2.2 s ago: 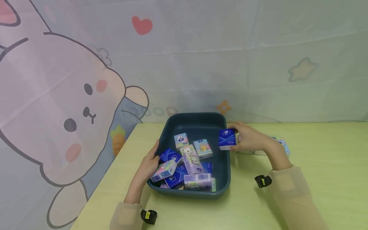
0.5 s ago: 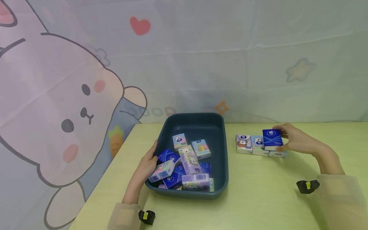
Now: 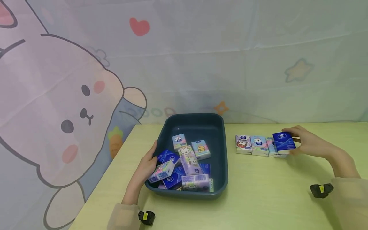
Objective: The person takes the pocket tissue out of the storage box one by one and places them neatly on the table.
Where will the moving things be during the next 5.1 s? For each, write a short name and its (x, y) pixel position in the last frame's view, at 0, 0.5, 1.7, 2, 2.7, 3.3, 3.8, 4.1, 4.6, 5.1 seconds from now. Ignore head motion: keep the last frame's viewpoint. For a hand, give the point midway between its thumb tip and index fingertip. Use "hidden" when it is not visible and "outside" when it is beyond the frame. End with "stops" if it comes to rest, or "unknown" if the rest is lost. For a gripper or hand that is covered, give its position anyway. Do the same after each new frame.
dark blue tissue pack: (284, 142) (294, 143) (293, 147) stops
right hand: (277, 140) (286, 141) (287, 145) (287, 145) (287, 144) (278, 135) (240, 137) (212, 146) (196, 159) (190, 161)

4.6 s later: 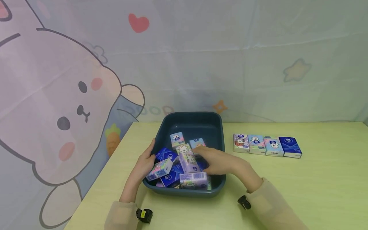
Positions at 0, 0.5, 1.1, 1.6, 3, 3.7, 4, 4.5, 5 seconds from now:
purple cartoon tissue pack: (189, 162) (189, 163) (189, 164) (191, 162) (225, 142) (242, 148) (242, 150) (242, 151) (242, 154)
right hand: (194, 158) (189, 160) (187, 160) (188, 160) (221, 142) (235, 148) (236, 150) (236, 151) (237, 153)

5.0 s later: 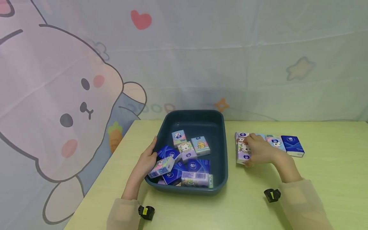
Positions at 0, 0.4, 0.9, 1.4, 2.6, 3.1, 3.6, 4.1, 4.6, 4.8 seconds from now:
right hand: (239, 152) (238, 153) (239, 154) (239, 152) (233, 149) (228, 149) (213, 156) (199, 163) (193, 171) (191, 176)

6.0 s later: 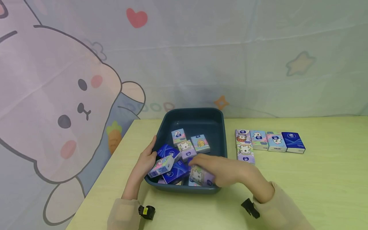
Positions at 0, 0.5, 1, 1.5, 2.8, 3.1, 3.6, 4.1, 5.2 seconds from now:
purple cartoon tissue pack: (201, 176) (203, 171) (204, 169) (212, 161) (235, 154) (238, 154) (263, 156) stops
right hand: (201, 167) (200, 165) (202, 163) (208, 157) (230, 153) (233, 152) (257, 154) stops

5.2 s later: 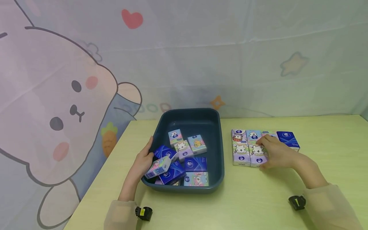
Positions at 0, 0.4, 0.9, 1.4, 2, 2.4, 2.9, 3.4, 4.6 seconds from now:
right hand: (252, 153) (251, 154) (251, 155) (246, 149) (220, 145) (204, 153) (194, 158) (191, 165) (192, 161)

